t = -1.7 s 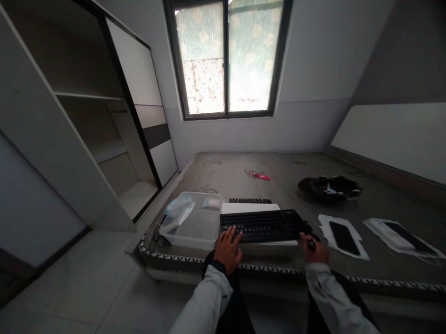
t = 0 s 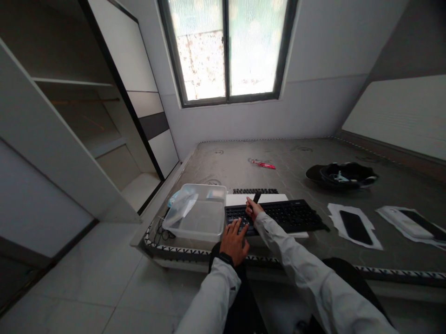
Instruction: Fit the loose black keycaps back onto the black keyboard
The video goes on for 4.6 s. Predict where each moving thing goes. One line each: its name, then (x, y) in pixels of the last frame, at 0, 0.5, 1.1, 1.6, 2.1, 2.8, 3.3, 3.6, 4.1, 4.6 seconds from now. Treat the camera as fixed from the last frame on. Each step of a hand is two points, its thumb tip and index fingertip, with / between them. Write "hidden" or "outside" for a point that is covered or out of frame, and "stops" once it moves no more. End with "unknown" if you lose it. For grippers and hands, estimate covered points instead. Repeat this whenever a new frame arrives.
black keycap prying tool: (255, 200) (251, 201) (248, 203) (250, 202) (248, 202) (250, 209) stops
right hand: (247, 195)/(249, 205) (242, 200)/(245, 208) (239, 202)/(244, 211) (241, 201)/(245, 209) (240, 201)/(243, 210) (241, 206)/(246, 216) stops

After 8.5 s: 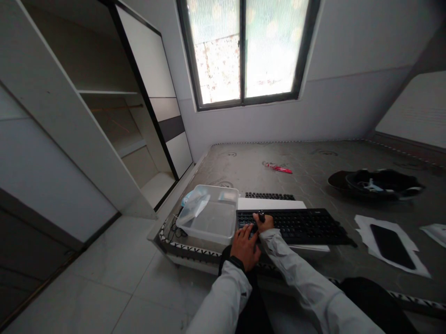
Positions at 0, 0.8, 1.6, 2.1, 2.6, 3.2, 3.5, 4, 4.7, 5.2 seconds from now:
black keycap prying tool: (261, 217) (282, 209) (267, 212) (269, 218) (264, 225) (268, 229) (294, 222) (357, 225) (351, 227) (350, 227)
black keycap: hidden hidden hidden hidden (253, 234) (252, 236) (250, 238) (254, 224) hidden hidden
left hand: (259, 249)/(260, 232) (258, 249)/(261, 231) (257, 248)/(261, 231) (257, 248)/(261, 231) (255, 240)/(253, 227) (253, 240)/(255, 234) (252, 240)/(253, 235) (257, 224)/(256, 220) (266, 194)/(263, 193) (264, 197)/(261, 195)
right hand: (253, 215)/(259, 225) (272, 202)/(277, 216) (264, 218)/(269, 218) (264, 223)/(267, 222) (256, 232)/(255, 228) (263, 231)/(262, 232) (291, 224)/(287, 221) (344, 218)/(348, 224) (340, 219)/(341, 227) (339, 218)/(340, 226)

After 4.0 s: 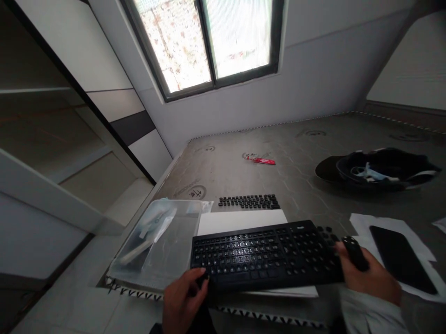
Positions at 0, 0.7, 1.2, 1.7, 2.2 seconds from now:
black keycap prying tool: (355, 253) (345, 250) stops
left hand: (204, 279)/(203, 270) (239, 203)/(236, 200) (238, 206)/(236, 202) stops
right hand: (336, 244)/(341, 247) (330, 241)/(333, 247) (329, 239)/(331, 245) stops

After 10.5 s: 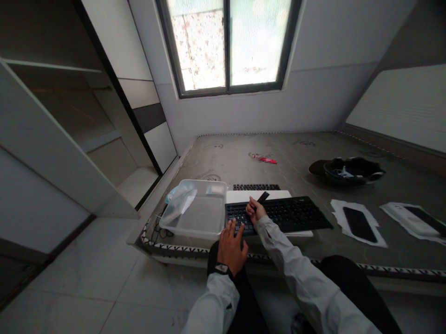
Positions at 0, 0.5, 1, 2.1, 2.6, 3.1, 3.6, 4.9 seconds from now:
black keycap prying tool: (261, 199) (256, 197) (245, 202) (253, 200) (265, 197) (258, 212) (252, 214) (251, 223)
right hand: (251, 194)/(254, 207) (246, 194)/(250, 205) (237, 201)/(240, 210) (242, 200)/(248, 210) (256, 192)/(260, 205) (253, 218)/(256, 215) (248, 218)/(249, 213) (243, 230)/(241, 231)

